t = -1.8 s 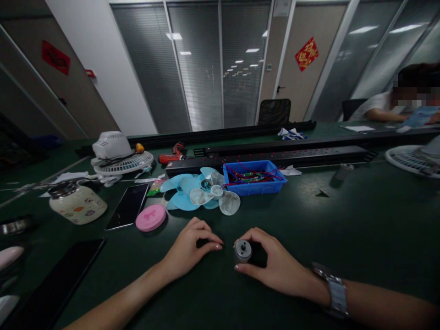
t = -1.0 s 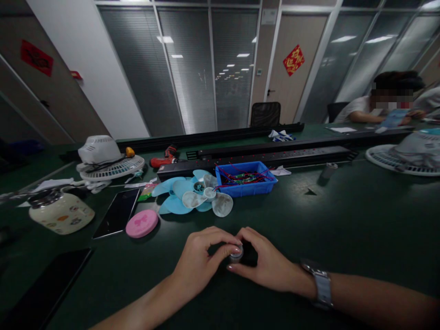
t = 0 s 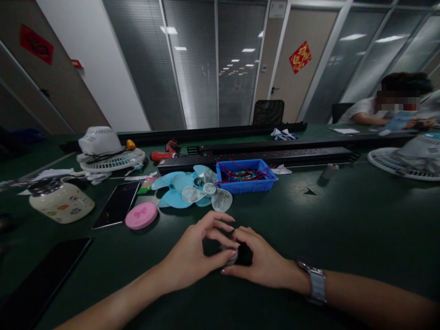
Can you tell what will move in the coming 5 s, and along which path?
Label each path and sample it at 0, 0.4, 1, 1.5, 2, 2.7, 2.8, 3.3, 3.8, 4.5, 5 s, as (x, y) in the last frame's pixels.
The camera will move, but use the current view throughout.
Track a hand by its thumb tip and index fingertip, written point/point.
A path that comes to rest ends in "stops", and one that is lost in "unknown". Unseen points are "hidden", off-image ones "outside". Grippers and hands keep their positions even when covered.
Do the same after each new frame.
small silver cylindrical motor: (231, 257) (230, 258) (235, 248) (232, 252) (232, 252) (231, 252) (231, 252) (231, 251) stops
left hand: (236, 254)/(234, 225) (235, 253)/(230, 221) (211, 249)/(213, 220) (235, 247)/(227, 227) (236, 247)/(231, 229) (237, 248)/(226, 234) (237, 248)/(226, 234) (223, 241)/(213, 227) (211, 257)/(216, 229) (237, 246)/(228, 230) (238, 248)/(234, 230)
right hand: (225, 277)/(229, 252) (225, 276)/(231, 253) (231, 262)/(236, 247) (228, 270)/(229, 248) (227, 270)/(227, 247) (227, 271)/(227, 248) (227, 271)/(227, 247) (230, 270)/(228, 247) (232, 268)/(230, 247) stops

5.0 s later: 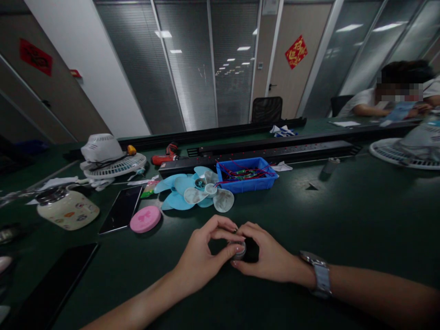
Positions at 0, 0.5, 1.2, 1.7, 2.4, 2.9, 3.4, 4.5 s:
left hand: (241, 247)/(237, 229) (241, 248)/(234, 239) (231, 244)/(221, 230) (220, 261)/(222, 236) (244, 244)/(247, 234) (246, 245)/(250, 236) (246, 248)/(248, 232) (237, 239)/(235, 232)
right hand: (236, 265)/(237, 249) (236, 265)/(236, 248) (237, 263)/(239, 246) (238, 259)/(241, 243) (237, 260)/(241, 242) (238, 259)/(240, 240) (238, 260)/(236, 242) (236, 264)/(239, 248)

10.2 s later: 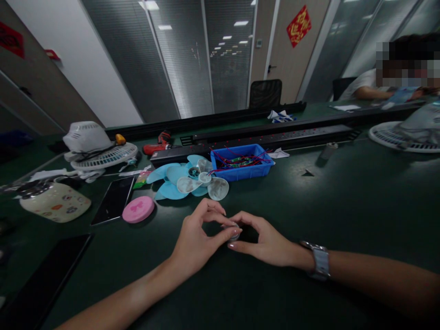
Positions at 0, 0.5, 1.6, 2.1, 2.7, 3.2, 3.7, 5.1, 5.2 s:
left hand: (237, 230)/(224, 215) (232, 227)/(229, 221) (200, 236)/(196, 226) (230, 227)/(222, 216) (233, 232)/(230, 222) (235, 235)/(231, 222) (236, 236)/(227, 224) (192, 249)/(191, 236) (192, 250)/(192, 234)
right hand: (231, 248)/(225, 229) (231, 248)/(227, 231) (231, 251)/(224, 227) (231, 252)/(227, 232) (231, 251)/(227, 232) (230, 252)/(235, 235) (231, 256)/(236, 239) stops

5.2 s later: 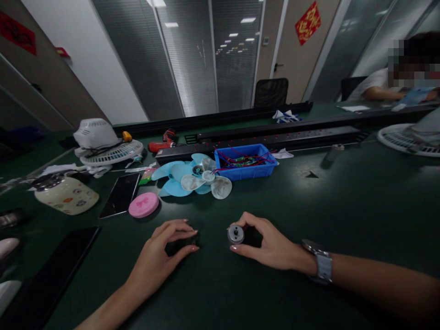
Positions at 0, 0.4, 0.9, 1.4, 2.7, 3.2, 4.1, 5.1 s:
left hand: (195, 246)/(196, 231) (200, 241)/(205, 232) (230, 233)/(238, 227) (232, 232)/(241, 228) (238, 237)/(247, 232) (238, 237)/(242, 232) (193, 248)/(199, 232) (237, 234)/(237, 221)

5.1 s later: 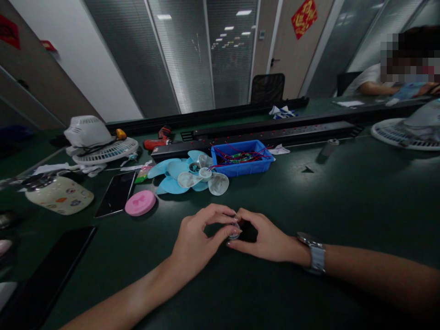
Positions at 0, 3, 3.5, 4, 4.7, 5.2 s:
left hand: (234, 229)/(234, 216) (232, 227)/(239, 217) (236, 230)/(237, 217) (235, 230)/(236, 214) (235, 228)/(236, 220) (190, 239)/(182, 222)

